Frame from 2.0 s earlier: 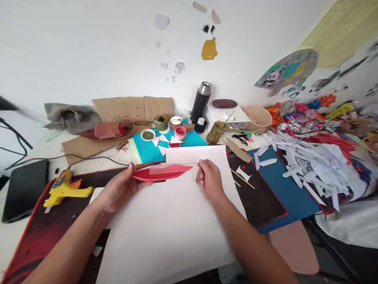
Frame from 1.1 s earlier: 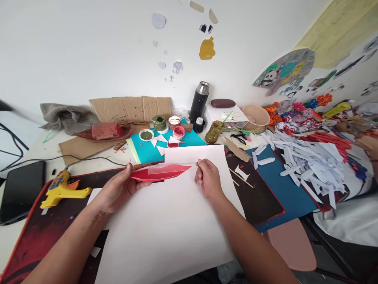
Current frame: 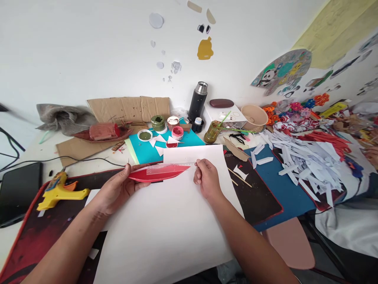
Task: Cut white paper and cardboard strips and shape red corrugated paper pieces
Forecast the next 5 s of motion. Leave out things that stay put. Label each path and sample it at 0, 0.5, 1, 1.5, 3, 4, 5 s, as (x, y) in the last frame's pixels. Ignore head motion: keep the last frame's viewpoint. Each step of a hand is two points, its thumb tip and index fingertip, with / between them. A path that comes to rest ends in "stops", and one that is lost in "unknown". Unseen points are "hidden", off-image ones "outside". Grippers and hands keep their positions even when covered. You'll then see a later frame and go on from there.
red paper boat hull: (158, 173) (159, 173) (154, 169) (110, 147) (94, 156) stops
clear plastic ruler: (172, 168) (173, 168) (179, 164) (182, 162) (172, 170) (157, 204) (161, 186)
large notched white paper sheet: (171, 217) (171, 217) (171, 217) (171, 217) (166, 218) (204, 215) (202, 214)
left hand: (134, 163)/(149, 165) (133, 163)/(149, 164) (131, 160)/(143, 161) (95, 143)/(102, 141) (131, 190)/(130, 193) (166, 184)/(160, 188) (141, 194)/(148, 182)
right hand: (195, 159)/(198, 167) (196, 159)/(198, 167) (201, 158)/(202, 166) (203, 158)/(202, 166) (196, 159)/(198, 168) (188, 177)/(189, 187) (188, 173)/(191, 184)

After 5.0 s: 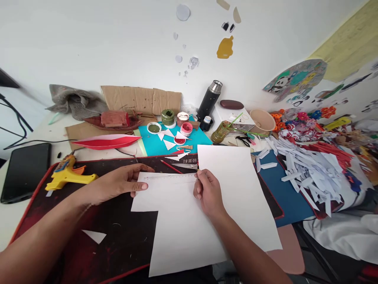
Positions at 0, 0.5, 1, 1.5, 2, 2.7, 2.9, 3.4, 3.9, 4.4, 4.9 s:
left hand: (151, 184)/(155, 174) (153, 178)/(154, 173) (152, 178)/(154, 177) (152, 178)/(154, 176) (151, 174)/(153, 174) (152, 178)/(152, 179) (147, 171)/(148, 173) (150, 174)/(154, 173) stops
right hand: (198, 169)/(199, 180) (195, 172)/(195, 182) (197, 176)/(196, 174) (192, 184)/(193, 177) (187, 185)/(189, 180) (195, 182)/(196, 178) (191, 183)/(192, 180) (189, 185)/(190, 179) (187, 183)/(185, 177) stops

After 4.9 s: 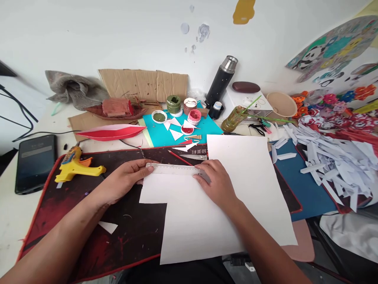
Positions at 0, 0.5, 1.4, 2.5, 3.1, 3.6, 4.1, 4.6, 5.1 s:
red pencil: (180, 158) (180, 158) (180, 158) (189, 145) (197, 164) (201, 166) (197, 169) (195, 170) (191, 171)
right hand: (195, 173)/(194, 168) (195, 173)/(194, 168) (195, 174)/(194, 168) (187, 147)/(192, 148) (196, 157)/(190, 157) (191, 164)/(191, 162) (192, 168)/(185, 166) (189, 171)/(184, 168) (183, 175)/(180, 169)

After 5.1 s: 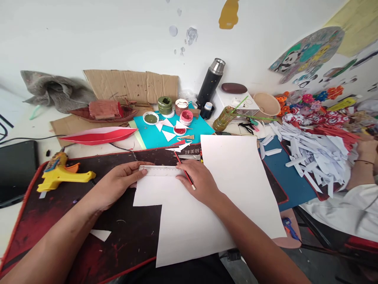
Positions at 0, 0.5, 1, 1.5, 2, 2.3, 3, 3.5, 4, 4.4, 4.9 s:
red pencil: (185, 170) (186, 170) (186, 171) (195, 164) (190, 165) stops
right hand: (178, 176)/(174, 170) (177, 175)/(175, 169) (178, 175)/(175, 169) (191, 157)/(186, 165) (186, 156)/(180, 165) (183, 156)/(179, 167) (183, 157)/(178, 168) (183, 157)/(178, 167) stops

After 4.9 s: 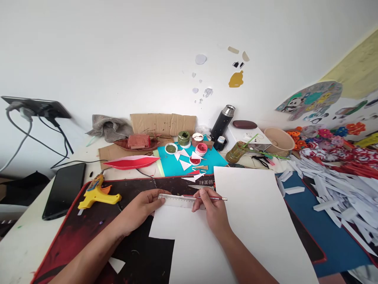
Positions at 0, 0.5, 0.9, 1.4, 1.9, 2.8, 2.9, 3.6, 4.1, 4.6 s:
clear plastic ruler: (184, 202) (185, 202) (184, 201) (184, 201) (185, 203) (183, 209) (182, 211) (172, 232) (150, 238) (140, 239)
red pencil: (204, 197) (205, 197) (205, 197) (206, 197) (211, 202) (199, 216) (198, 217) (187, 242) (189, 228) (189, 225)
left hand: (173, 198)/(174, 198) (174, 199)/(175, 199) (174, 199)/(175, 198) (173, 197)/(175, 197) (171, 199)/(173, 195) (169, 209)/(171, 196) (169, 211)/(169, 199) (173, 203)/(173, 195) (167, 208)/(171, 199) (160, 207)/(165, 196)
right hand: (201, 187)/(196, 198) (202, 187)/(196, 198) (202, 187)/(196, 197) (203, 187)/(197, 197) (201, 196)/(195, 196) (193, 216)/(188, 209) (191, 218)/(186, 210) (176, 246)/(172, 236) (182, 231)/(177, 223) (181, 228)/(175, 219)

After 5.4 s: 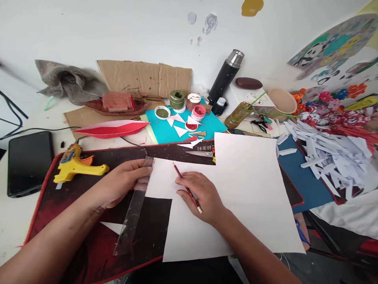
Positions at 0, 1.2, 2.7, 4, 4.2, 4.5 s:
red pencil: (187, 188) (189, 186) (192, 187) (178, 190) stops
right hand: (180, 191)/(173, 184) (181, 190)/(175, 183) (184, 189)/(177, 183) (169, 188)/(164, 195) stops

